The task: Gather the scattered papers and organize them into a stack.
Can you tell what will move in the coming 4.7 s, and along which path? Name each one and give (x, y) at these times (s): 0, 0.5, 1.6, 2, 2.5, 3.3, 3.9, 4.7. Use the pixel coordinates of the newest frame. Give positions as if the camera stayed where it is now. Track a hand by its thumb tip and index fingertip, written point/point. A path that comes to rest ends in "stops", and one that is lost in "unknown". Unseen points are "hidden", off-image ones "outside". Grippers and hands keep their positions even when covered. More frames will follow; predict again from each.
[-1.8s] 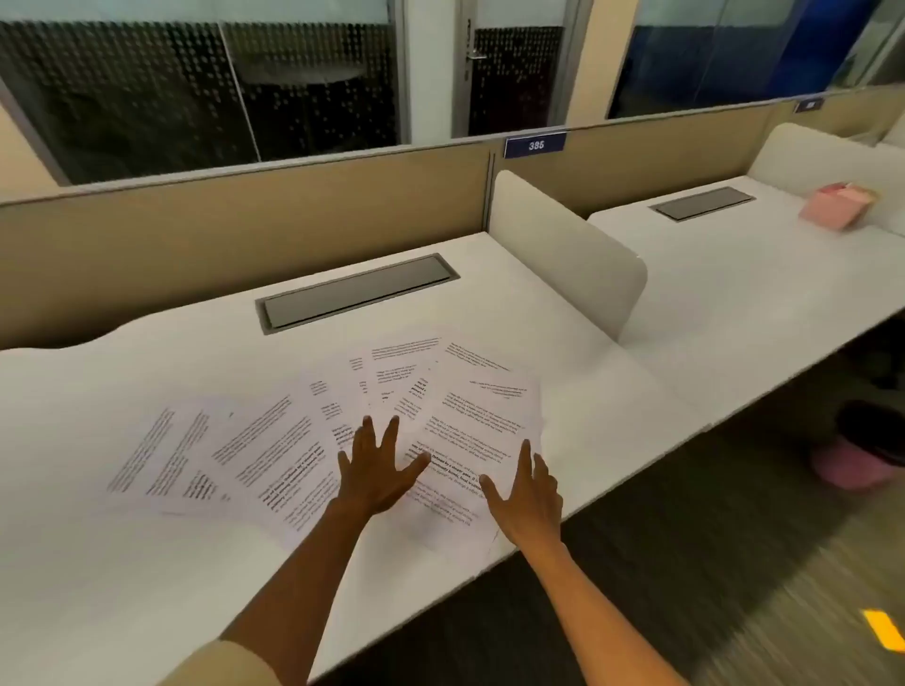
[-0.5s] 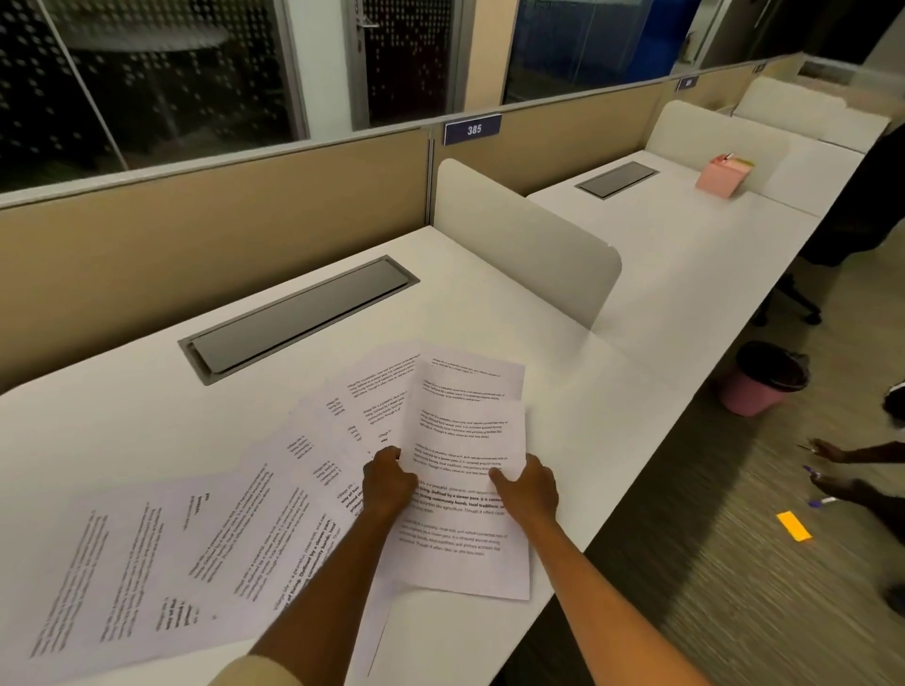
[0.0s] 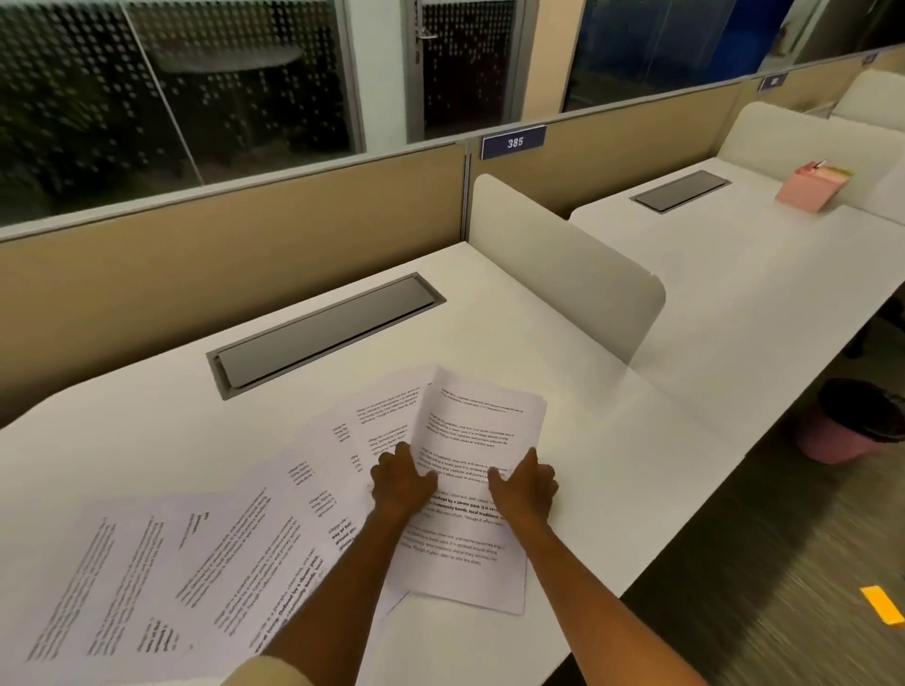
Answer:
stack of printed white papers: (464, 487) (433, 475) (363, 527) (343, 540) (330, 546) (296, 566) (279, 574) (295, 580)
left hand: (441, 472)/(411, 454) (412, 463)/(373, 456) (266, 569)/(217, 602) (277, 538)/(230, 548) (213, 574)/(166, 568) (201, 602)/(192, 566) (170, 578)/(157, 577) (211, 561)/(143, 597)
right hand: (490, 469)/(527, 457) (463, 438)/(489, 421) (387, 465)/(408, 435) (365, 489)/(386, 450) (356, 511)/(387, 461) (311, 530)/(353, 471) (287, 513)/(330, 456) (305, 526)/(341, 477)

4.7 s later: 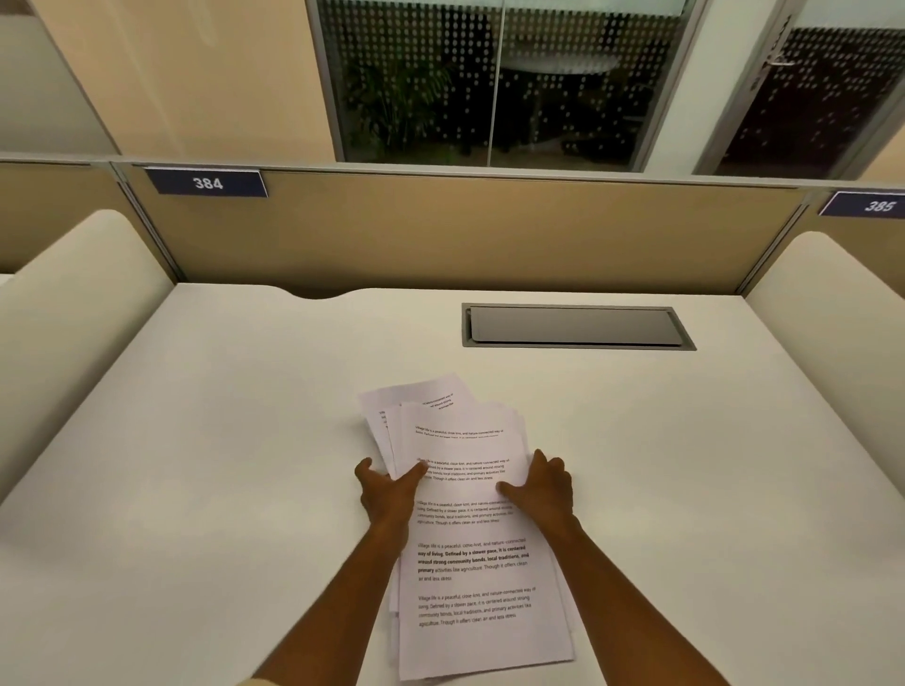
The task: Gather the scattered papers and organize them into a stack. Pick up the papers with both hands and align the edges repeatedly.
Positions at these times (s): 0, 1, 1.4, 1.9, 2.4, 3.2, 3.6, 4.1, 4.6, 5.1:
stack of printed white papers: (470, 521) (531, 466) (576, 380) (564, 378) (558, 385) (562, 410) stops
left hand: (429, 465)/(375, 460) (505, 413)/(493, 398) (535, 357)/(521, 344) (515, 374)/(499, 354) (514, 367)/(489, 347) (506, 332)/(495, 349) (491, 328)/(497, 357) (499, 326)/(503, 360) (499, 326)/(501, 350) (536, 381)/(496, 348)
right hand: (496, 484)/(536, 461) (582, 446)/(589, 428) (629, 373)/(638, 365) (619, 379)/(630, 367) (606, 387)/(636, 368) (643, 361)/(626, 362) (660, 346)/(619, 376) (650, 340)/(621, 373) (655, 338)/(620, 367) (605, 360)/(635, 354)

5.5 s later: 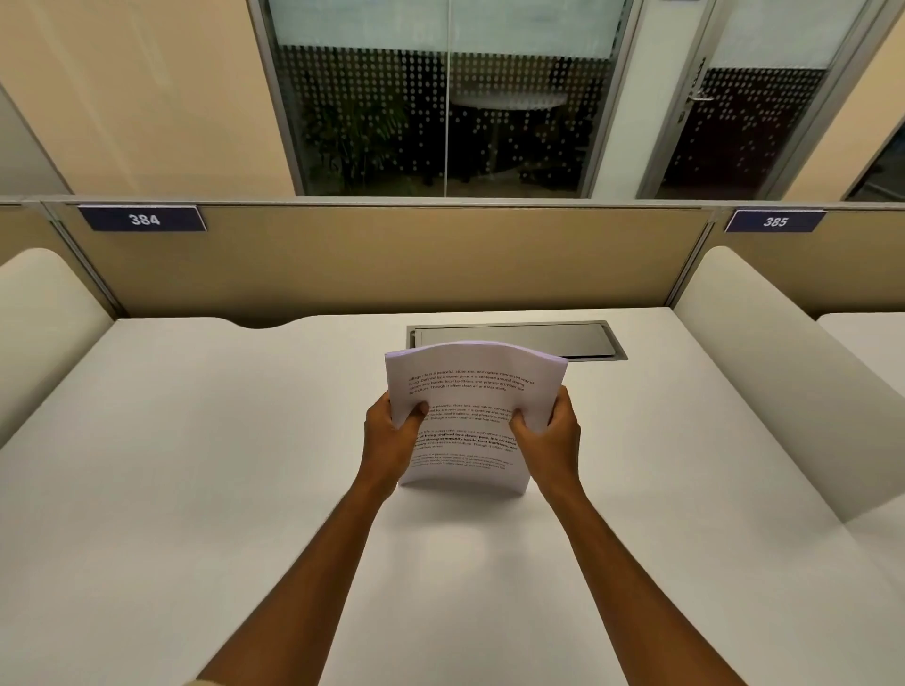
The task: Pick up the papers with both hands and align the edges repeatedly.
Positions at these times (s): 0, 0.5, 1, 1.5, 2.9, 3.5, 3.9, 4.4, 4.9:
stack of printed white papers: (471, 419) (469, 418) (471, 405) (470, 415) (449, 374) (473, 401) (460, 417) (459, 442) (458, 435)
left hand: (423, 404)/(418, 385) (425, 405)/(419, 387) (426, 393)/(421, 383) (427, 413)/(423, 397) (429, 339)/(439, 335) (391, 366)/(369, 347) (379, 407)/(384, 398) (378, 436)/(381, 423) (380, 444)/(379, 424)
right hand: (511, 409)/(533, 384) (510, 412)/(528, 388) (509, 401)/(528, 380) (507, 418)/(523, 398) (528, 372)/(531, 359) (545, 383)/(548, 373) (536, 404)/(537, 394) (530, 442)/(536, 425) (531, 441)/(541, 417)

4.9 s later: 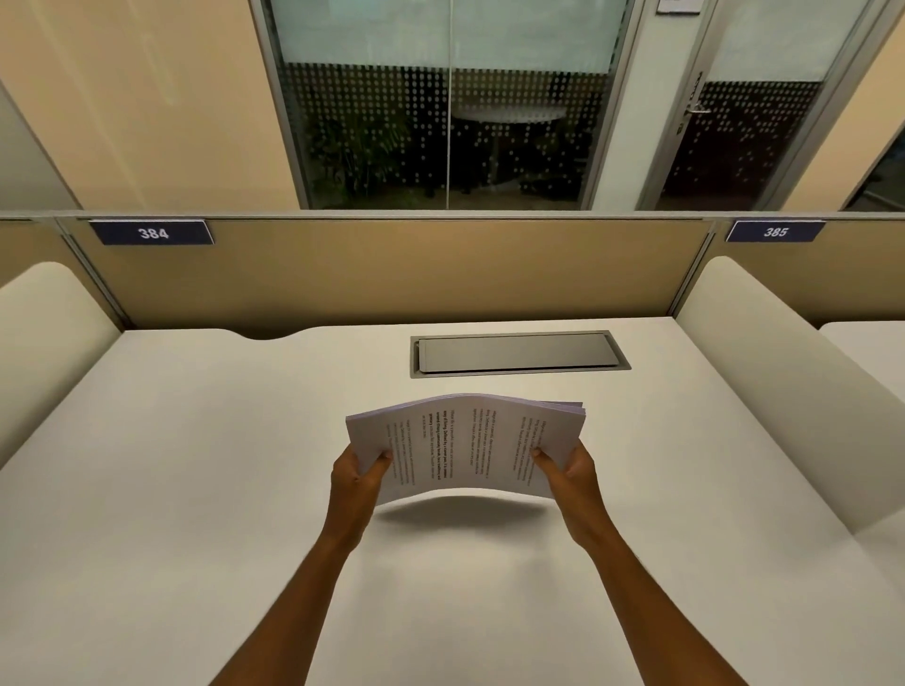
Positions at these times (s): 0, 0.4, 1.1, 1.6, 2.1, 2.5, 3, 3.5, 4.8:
stack of printed white papers: (464, 446) (466, 456) (458, 399) (477, 397) (498, 411) (484, 422) (479, 430) (469, 429) (458, 405)
left hand: (386, 455)/(385, 434) (392, 469)/(390, 447) (402, 364)/(415, 355) (445, 348)/(453, 344) (429, 367)/(408, 342) (422, 410)/(430, 398) (417, 442)/(420, 429) (407, 443)/(410, 437) (437, 361)/(436, 366)
right hand: (536, 451)/(546, 428) (532, 467)/(544, 442) (548, 434)/(565, 428) (510, 379)/(518, 359) (546, 387)/(544, 375) (531, 402)/(532, 388) (521, 431)/(526, 410) (512, 434)/(518, 414) (536, 392)/(535, 383)

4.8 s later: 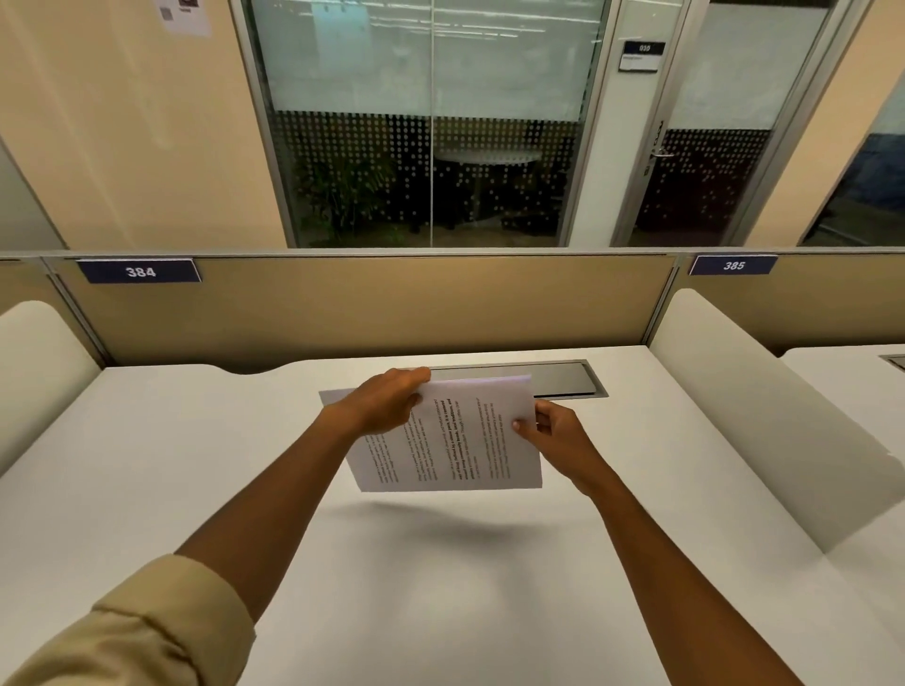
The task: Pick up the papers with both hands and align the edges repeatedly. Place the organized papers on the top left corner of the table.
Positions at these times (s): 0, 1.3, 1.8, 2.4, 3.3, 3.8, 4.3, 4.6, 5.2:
stack of printed white papers: (438, 434) (457, 452) (455, 461) (455, 466) (452, 492) (472, 490) (473, 469) (462, 483) (430, 478)
left hand: (418, 392)/(416, 396) (369, 454)/(373, 448) (364, 480)/(368, 467) (364, 471)/(371, 465) (396, 413)/(392, 419) (408, 422)/(385, 391) (432, 524)/(436, 511) (413, 536)/(416, 526) (388, 531)/(385, 518)
right hand: (514, 420)/(513, 411) (535, 445)/(531, 438) (531, 469)/(530, 452) (528, 471)/(529, 460) (530, 507)/(520, 503) (545, 497)/(535, 489) (534, 498)/(528, 488) (517, 513)/(512, 506) (494, 507)/(483, 505)

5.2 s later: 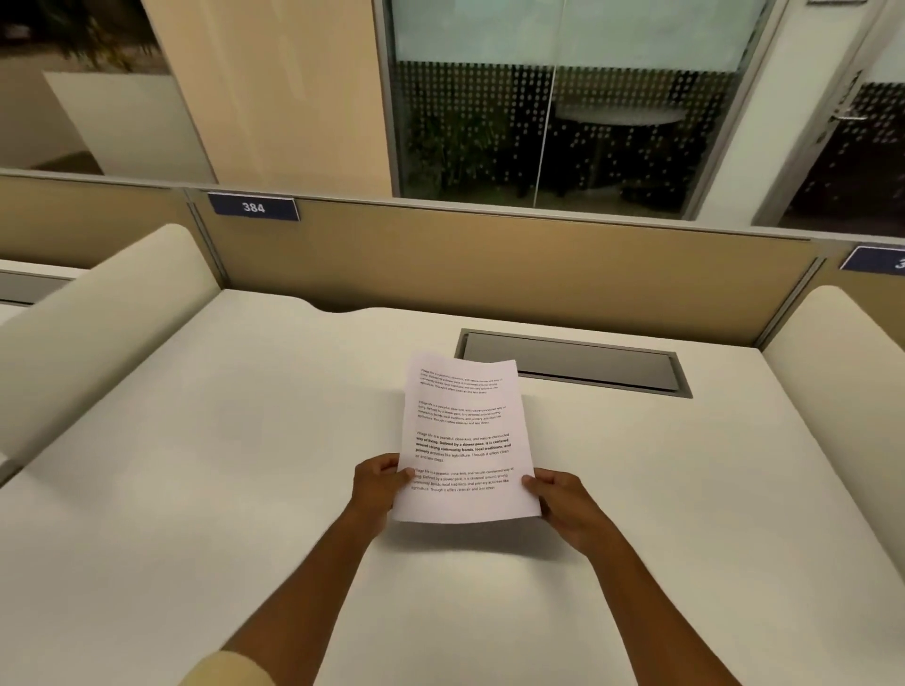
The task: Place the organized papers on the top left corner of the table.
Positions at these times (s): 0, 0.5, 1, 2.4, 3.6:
stack of printed white papers: (464, 437) (376, 401) (259, 372) (214, 329) (210, 321)
left hand: (414, 476)/(415, 464) (328, 441)/(331, 428) (210, 398)/(215, 392) (166, 344)/(169, 340) (169, 330)/(170, 325)
right hand: (523, 481)/(513, 476) (430, 443)/(428, 437) (296, 409)/(296, 405) (230, 359)/(248, 349) (219, 353)/(246, 341)

